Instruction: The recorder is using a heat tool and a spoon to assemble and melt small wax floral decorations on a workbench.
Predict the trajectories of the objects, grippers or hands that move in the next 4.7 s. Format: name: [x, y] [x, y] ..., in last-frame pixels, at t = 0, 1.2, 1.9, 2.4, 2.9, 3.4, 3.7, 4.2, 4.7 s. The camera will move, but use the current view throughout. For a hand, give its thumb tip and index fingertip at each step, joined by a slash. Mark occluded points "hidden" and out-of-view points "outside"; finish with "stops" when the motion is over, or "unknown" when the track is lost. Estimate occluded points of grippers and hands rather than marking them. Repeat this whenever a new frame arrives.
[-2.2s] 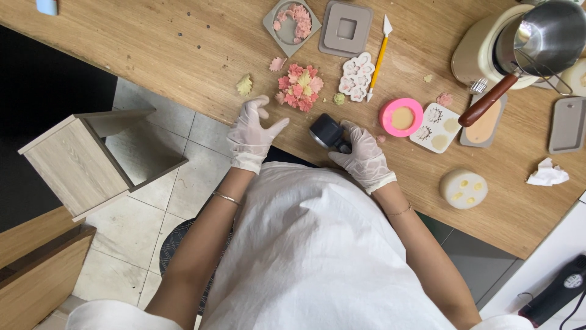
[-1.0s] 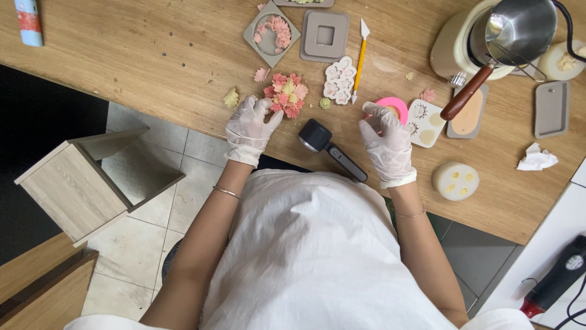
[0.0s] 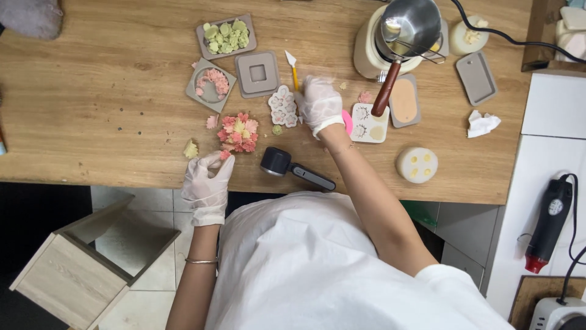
metal spoon with wire handle: [414, 48] [440, 40] [396, 107] [402, 106] [395, 109] [403, 96] [462, 54] [435, 41] [432, 46]
small pink wax petal: [225, 155] [287, 129] [333, 107] [338, 101] [338, 103] [333, 100] [288, 135] [236, 150] [235, 151]
left hand: [232, 162]/[221, 159] [273, 130]/[289, 133] [317, 107]/[338, 112] [324, 101]/[350, 106] [323, 100]/[345, 106] [315, 102]/[344, 107] [286, 142]/[288, 137] [241, 153]/[229, 154] [241, 154]/[225, 155]
right hand: [295, 92]/[305, 91] [484, 27]/[467, 32] [450, 102]/[428, 96] [439, 113]/[422, 103] [429, 117]/[416, 105] [449, 104]/[433, 99] [506, 69]/[481, 62] [460, 48]/[444, 46] [457, 50]/[441, 47]

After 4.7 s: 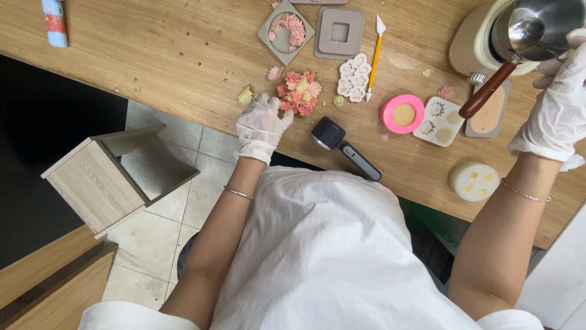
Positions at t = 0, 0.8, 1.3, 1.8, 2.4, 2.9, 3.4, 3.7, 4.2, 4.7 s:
black handheld fan-like tool: [340, 143] [340, 143] [340, 143] [340, 143] [340, 143] [337, 141] [335, 120] [324, 112] [320, 109] [336, 112]
metal spoon with wire handle: [549, 48] [545, 47] [536, 46] [529, 43] [528, 49] stops
right hand: [580, 61]/[560, 52] [576, 62]/[558, 52] [565, 53]/[552, 46] [549, 46]/[545, 39] [558, 84]/[558, 80] [339, 159]/[351, 134] [335, 142]/[345, 128] [321, 133]/[331, 116] [316, 130]/[327, 108] [327, 137]/[343, 116]

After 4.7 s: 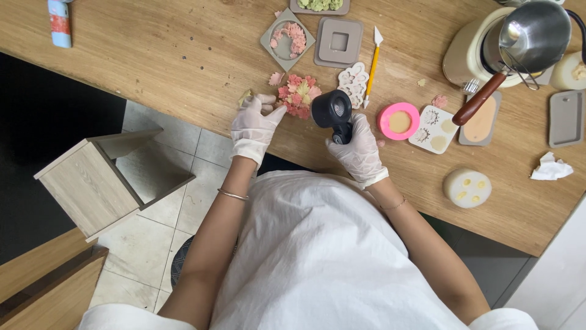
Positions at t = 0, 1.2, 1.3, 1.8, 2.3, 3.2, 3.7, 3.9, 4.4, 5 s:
black handheld fan-like tool: [336, 117] [334, 120] [334, 120] [330, 120] [303, 142] [302, 143] [303, 144] [305, 145] [306, 143] [311, 143]
left hand: [286, 110]/[273, 103] [288, 105]/[273, 103] [288, 105]/[273, 104] [284, 106]/[269, 105] [259, 120]/[265, 134] [262, 109]/[268, 127] [264, 112]/[265, 128] [265, 112]/[266, 128] [264, 113]/[268, 130] [279, 118]/[280, 103]
right hand: [328, 140]/[344, 120] [328, 140]/[343, 124] [328, 140]/[343, 123] [323, 142]/[340, 124] [308, 146]/[310, 135] [307, 154]/[313, 138] [309, 154]/[316, 142] [309, 158]/[317, 143] [308, 154]/[318, 143] [309, 154]/[321, 140]

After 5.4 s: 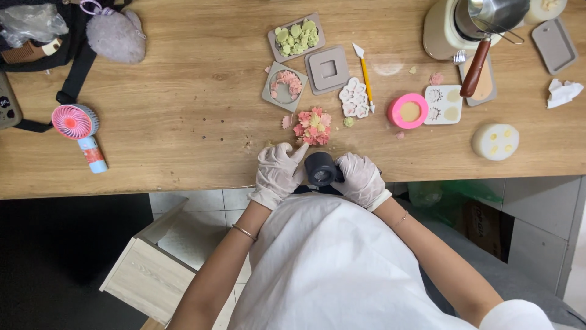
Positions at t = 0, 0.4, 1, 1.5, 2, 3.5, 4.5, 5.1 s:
black handheld fan-like tool: [332, 171] [332, 172] [332, 169] [344, 152] [340, 155] [359, 152] [348, 157] [358, 156]
left hand: [302, 169]/[306, 143] [304, 167]/[305, 142] [302, 167]/[302, 144] [304, 165]/[289, 118] [300, 156]/[305, 104] [298, 171]/[295, 150] [304, 165]/[300, 144] [305, 151]/[289, 143]
right hand: [332, 181]/[339, 168] [332, 183]/[338, 168] [332, 179]/[338, 166] [337, 167]/[345, 152] [335, 169]/[343, 151] [347, 165]/[358, 148] [340, 171]/[349, 154] [349, 173]/[357, 163]

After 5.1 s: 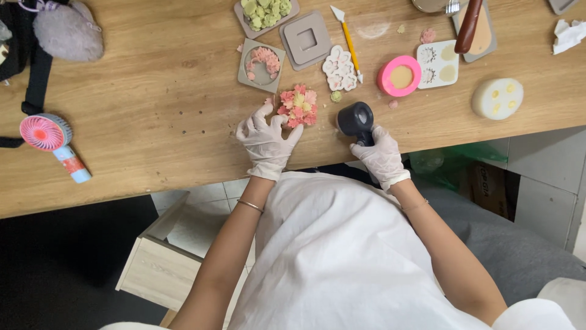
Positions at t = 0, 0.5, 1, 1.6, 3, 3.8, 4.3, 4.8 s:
black handheld fan-like tool: [361, 127] [366, 117] [365, 114] [350, 128] stops
small pink wax petal: [285, 121] [277, 132] [273, 119] [267, 129] outside outside outside [283, 128]
left hand: [302, 127]/[285, 121] [286, 136]/[274, 128] [262, 122]/[281, 118] [263, 133]/[271, 124] [431, 8]/outside outside outside [289, 136]/[284, 126]
right hand: [352, 146]/[359, 135] [360, 135]/[369, 122] [376, 115]/[385, 101] outside outside outside outside outside

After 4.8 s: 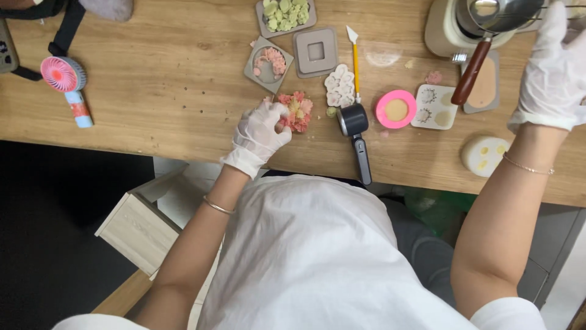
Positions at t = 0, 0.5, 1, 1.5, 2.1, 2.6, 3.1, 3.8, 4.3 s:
metal spoon with wire handle: [517, 9] [485, 18] [485, 18] hidden hidden hidden hidden hidden hidden
small pink wax petal: [285, 120] [277, 127] [277, 128] [273, 127] [276, 127] stops
left hand: [288, 128]/[286, 117] [280, 133]/[270, 122] [281, 135]/[269, 125] [280, 131]/[266, 118] [274, 129]/[264, 117] [276, 127]/[264, 117] [280, 124]/[266, 114] [258, 119]/[255, 120] [262, 138]/[254, 128]

